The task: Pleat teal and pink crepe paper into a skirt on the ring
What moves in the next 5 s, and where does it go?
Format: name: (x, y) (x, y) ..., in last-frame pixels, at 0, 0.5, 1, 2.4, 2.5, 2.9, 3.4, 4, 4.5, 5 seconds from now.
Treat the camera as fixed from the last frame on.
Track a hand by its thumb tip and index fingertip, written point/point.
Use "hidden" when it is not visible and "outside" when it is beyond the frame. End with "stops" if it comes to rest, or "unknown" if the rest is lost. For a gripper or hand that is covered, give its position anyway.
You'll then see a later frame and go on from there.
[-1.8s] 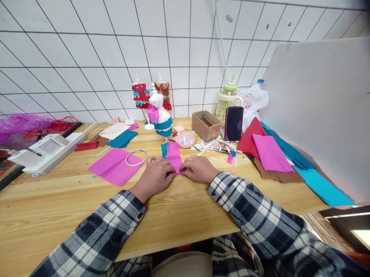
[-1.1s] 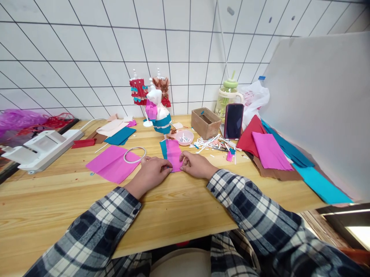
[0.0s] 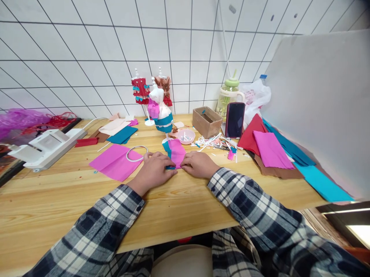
teal and pink crepe paper strip: (175, 152) (175, 151) (181, 184) (186, 190) (186, 190) (186, 191) (186, 190) (186, 188) (181, 181) (181, 182)
left hand: (175, 169)/(176, 167) (175, 166)/(175, 166) (172, 176)/(173, 191) (177, 165)/(178, 164) (177, 165)/(178, 164) (176, 165)/(179, 167) (176, 167)/(178, 169) (173, 164)/(178, 164) (145, 152)/(143, 151) (141, 156)/(139, 157)
right hand: (182, 167)/(181, 167) (183, 164)/(180, 163) (191, 155)/(190, 154) (189, 162)/(185, 163) (190, 162)/(186, 163) (190, 162)/(187, 164) (192, 162)/(184, 163) (194, 159)/(185, 158) (191, 163)/(185, 165) (190, 163)/(184, 164)

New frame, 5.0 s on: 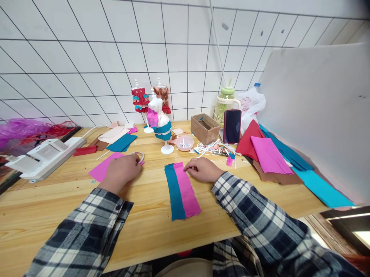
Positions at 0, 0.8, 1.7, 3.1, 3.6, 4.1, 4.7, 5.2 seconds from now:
thin white tape ring: (135, 158) (172, 156) (167, 166) (140, 162) stops
left hand: (141, 164)/(138, 165) (175, 165)/(174, 159) (179, 172)/(179, 171) (174, 167)/(174, 166) (180, 170)/(180, 174) (176, 167)/(182, 163) (176, 167)/(177, 168) (175, 167)/(177, 166)
right hand: (190, 170)/(184, 172) (180, 167)/(180, 154) (180, 170)/(180, 168) (182, 166)/(181, 168) (184, 165)/(181, 163) (182, 165)/(179, 164) (179, 167)/(174, 166) (178, 169)/(172, 165)

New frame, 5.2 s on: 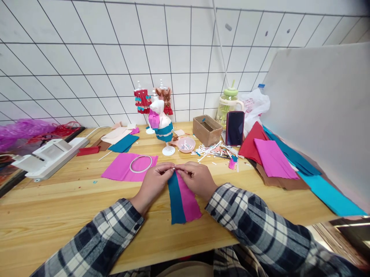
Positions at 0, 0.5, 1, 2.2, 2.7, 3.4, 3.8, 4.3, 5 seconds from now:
left hand: (176, 169)/(178, 168) (178, 172)/(179, 175) (176, 172)/(179, 169) (179, 174)/(179, 178) (179, 173)/(181, 175) (177, 172)/(179, 174) (176, 174)/(178, 179) (176, 175)/(180, 176) (178, 176)/(179, 179)
right hand: (179, 171)/(173, 167) (180, 172)/(178, 170) (181, 171)/(176, 168) (183, 175)/(181, 175) (182, 173)/(180, 172) (180, 173)/(178, 172) (180, 174)/(179, 174) (180, 176)/(179, 174) (181, 177)/(181, 178)

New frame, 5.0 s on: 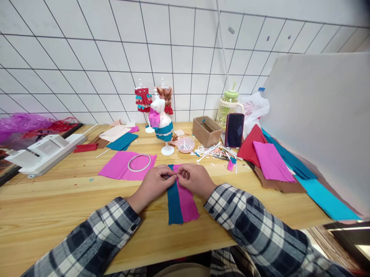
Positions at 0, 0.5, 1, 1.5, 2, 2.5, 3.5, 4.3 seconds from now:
left hand: (176, 177)/(178, 179) (177, 175)/(178, 178) (175, 176)/(175, 178) (176, 174)/(177, 176) (176, 174)/(177, 175) (175, 170)/(175, 171) (176, 170)/(178, 172) (175, 169)/(176, 166)
right hand: (180, 178)/(179, 178) (179, 175)/(177, 176) (177, 176)/(177, 178) (176, 173)/(179, 174) (177, 175)/(177, 176) (180, 169)/(181, 169) (178, 170)/(178, 168) (184, 165)/(183, 165)

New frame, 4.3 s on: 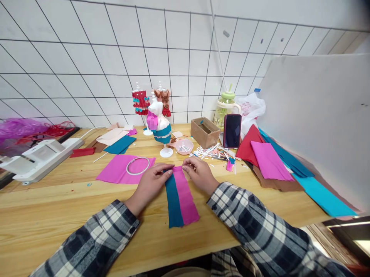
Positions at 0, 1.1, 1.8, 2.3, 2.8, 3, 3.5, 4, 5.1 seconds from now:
right hand: (183, 166)/(182, 167) (180, 173)/(178, 172) (183, 169)/(182, 149) (181, 173)/(178, 152) (180, 173)/(180, 152) (180, 174)/(179, 154) (179, 172)/(178, 171) (180, 172)/(177, 172) (182, 170)/(182, 170)

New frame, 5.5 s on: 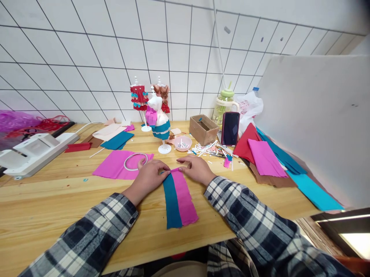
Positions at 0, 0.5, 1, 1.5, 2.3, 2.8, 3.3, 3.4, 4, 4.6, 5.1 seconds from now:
teal and pink crepe paper strip: (179, 199) (178, 197) (179, 198) (178, 199) (202, 155) (175, 154) (177, 162) (177, 160) (175, 160) stops
left hand: (169, 170)/(169, 172) (169, 171)/(170, 170) (169, 172)/(171, 174) (169, 176)/(172, 177) (191, 219)/(201, 214) (127, 152)/(131, 144) (177, 183)/(176, 175) (177, 180)/(175, 178) (172, 177)/(173, 178) (172, 176)/(170, 177) (171, 174)/(167, 177)
right hand: (179, 168)/(177, 161) (180, 168)/(178, 166) (182, 168)/(178, 170) (178, 170)/(178, 168) (208, 141)/(207, 138) (181, 168)/(176, 169) (180, 174)/(178, 176) (181, 174)/(179, 176) (184, 175)/(180, 175) (184, 173)/(183, 173) (182, 171)/(185, 172)

